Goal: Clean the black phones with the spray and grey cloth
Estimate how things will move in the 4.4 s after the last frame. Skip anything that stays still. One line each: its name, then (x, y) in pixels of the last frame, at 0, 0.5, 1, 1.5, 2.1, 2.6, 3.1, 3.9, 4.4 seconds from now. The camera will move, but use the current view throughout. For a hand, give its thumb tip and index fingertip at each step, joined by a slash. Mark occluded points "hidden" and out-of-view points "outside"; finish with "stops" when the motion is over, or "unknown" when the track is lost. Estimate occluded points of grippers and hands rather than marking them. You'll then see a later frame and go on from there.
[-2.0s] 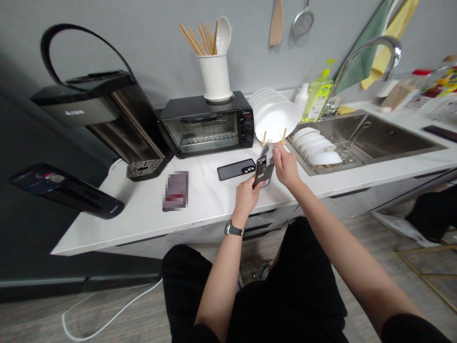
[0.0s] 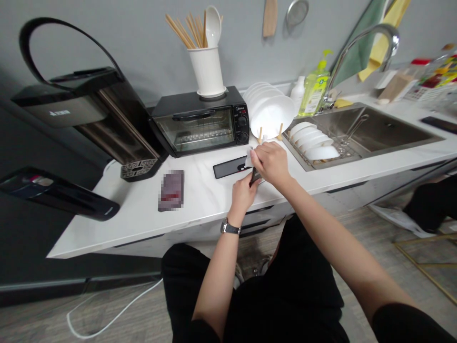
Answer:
black smartphone: (255, 175) (257, 174) (260, 169) (254, 177) (256, 171) (259, 168) (254, 178) (260, 166) (255, 178)
grey cleaning cloth: (250, 156) (254, 154) (265, 149) (248, 153) (252, 156) (265, 145) (252, 155) (270, 150) (249, 158)
right hand: (248, 152)/(254, 164) (256, 145)/(262, 162) (276, 140)/(275, 157) (246, 156)/(250, 163) (259, 145)/(262, 161) (273, 140)/(274, 156) (253, 152)/(253, 164) (273, 144)/(277, 162) (248, 153)/(255, 165)

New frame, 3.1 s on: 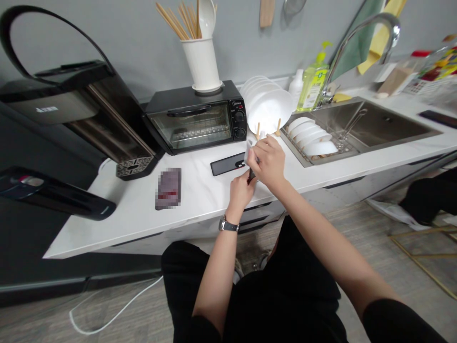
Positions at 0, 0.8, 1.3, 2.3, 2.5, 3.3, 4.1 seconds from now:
black smartphone: (252, 174) (258, 162) (253, 175) (253, 168) (250, 176) (257, 167) (257, 167)
grey cleaning cloth: (249, 152) (268, 146) (246, 154) (255, 147) (243, 156) (262, 144) (261, 146)
right hand: (250, 149)/(251, 161) (270, 139)/(275, 158) (245, 149)/(252, 161) (259, 143)/(260, 158) (245, 154)/(249, 162) (267, 136)/(270, 155) (270, 134)/(273, 153)

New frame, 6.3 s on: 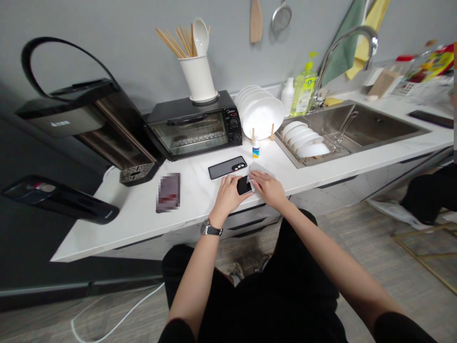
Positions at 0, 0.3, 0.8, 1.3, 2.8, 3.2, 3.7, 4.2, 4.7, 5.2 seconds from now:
grey cleaning cloth: (257, 171) (257, 172) (239, 185) (258, 172) (258, 175) (240, 179) (244, 185) (256, 180) (239, 178) (242, 186)
left hand: (251, 192)/(244, 178) (240, 199)/(236, 175) (234, 198)/(232, 176) (239, 199)/(232, 174) (238, 198)/(232, 173) (229, 195)/(232, 174) (235, 198)/(232, 174) (238, 198)/(231, 172) (232, 195)/(230, 172) (233, 199)/(229, 172)
right hand: (252, 181)/(247, 176) (253, 184)/(248, 176) (236, 204)/(228, 193) (251, 181)/(251, 173) (255, 179)/(252, 174) (227, 190)/(231, 179) (242, 199)/(235, 192) (255, 182)/(251, 177) (226, 191)/(230, 181) (239, 200)/(232, 193)

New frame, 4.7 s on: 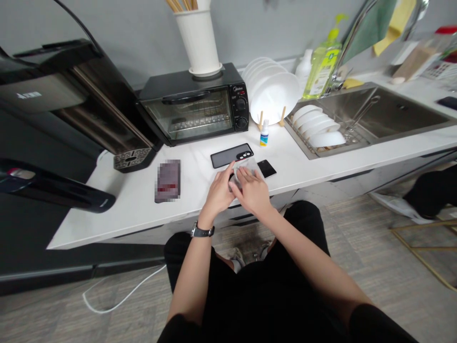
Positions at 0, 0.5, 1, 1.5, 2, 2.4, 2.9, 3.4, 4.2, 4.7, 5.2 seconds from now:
black smartphone: (262, 170) (255, 171) (248, 175) (261, 171) (252, 172) (249, 176) (264, 169) (253, 171) (244, 179) (256, 171) (249, 176)
grey cleaning cloth: (245, 169) (248, 178) (263, 170) (244, 170) (253, 177) (266, 171) (245, 169) (251, 178) (257, 166) (246, 178) (268, 171)
right hand: (231, 183)/(235, 171) (245, 193)/(237, 184) (264, 174)/(259, 168) (229, 186)/(233, 174) (250, 192)/(242, 184) (268, 175)/(261, 169) (231, 180)/(238, 169) (244, 194)/(239, 185) (248, 173)/(252, 163) (237, 197)/(234, 185) (268, 177)/(263, 170)

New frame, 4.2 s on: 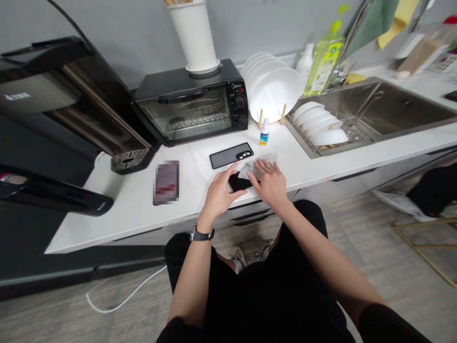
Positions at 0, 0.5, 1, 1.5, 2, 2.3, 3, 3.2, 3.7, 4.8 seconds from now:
black smartphone: (244, 180) (256, 171) (249, 176) (249, 178) (261, 171) (255, 171) (249, 177) (241, 179) (256, 170) (243, 178)
grey cleaning cloth: (257, 166) (246, 178) (269, 171) (266, 163) (244, 175) (250, 180) (266, 163) (252, 167) (248, 179) (249, 166)
left hand: (244, 191)/(237, 162) (233, 192)/(235, 163) (244, 192)/(237, 163) (245, 191)/(237, 163) (235, 189)/(236, 165) (240, 190)/(237, 163) (245, 191)/(237, 163) (242, 189)/(237, 163) (236, 190)/(235, 164) (241, 189)/(235, 161)
right hand: (248, 173)/(252, 163) (237, 199)/(234, 187) (269, 178)/(263, 170) (253, 170)/(260, 159) (226, 192)/(230, 178) (244, 194)/(238, 185) (259, 168)/(259, 162) (239, 174)/(243, 165) (237, 197)/(234, 186) (238, 175)/(242, 165)

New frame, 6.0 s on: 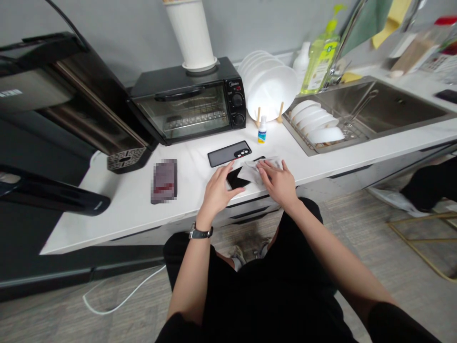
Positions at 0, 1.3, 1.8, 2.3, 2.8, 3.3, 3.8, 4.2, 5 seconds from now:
black smartphone: (241, 176) (253, 169) (241, 179) (247, 175) (254, 168) (246, 174) (241, 179) (207, 171) (236, 176)
grey cleaning cloth: (257, 171) (236, 174) (250, 168) (266, 167) (239, 176) (269, 165) (270, 164) (285, 164) (285, 164)
black-rimmed phone case: (229, 153) (229, 153) (229, 153) (229, 153) (229, 153) (229, 153) (229, 153) (234, 157) (240, 182)
left hand: (244, 189)/(236, 161) (233, 186)/(233, 161) (242, 187)/(234, 160) (244, 187)/(235, 161) (235, 186)/(233, 162) (241, 188)/(235, 161) (231, 196)/(232, 169) (204, 187)/(198, 163) (235, 198)/(230, 172)
right hand: (260, 170)/(255, 165) (222, 196)/(221, 183) (246, 179)/(248, 166) (268, 174)/(266, 162) (231, 194)/(226, 182) (276, 170)/(272, 161) (272, 163)/(267, 155) (242, 169)/(239, 163) (250, 163)/(249, 156)

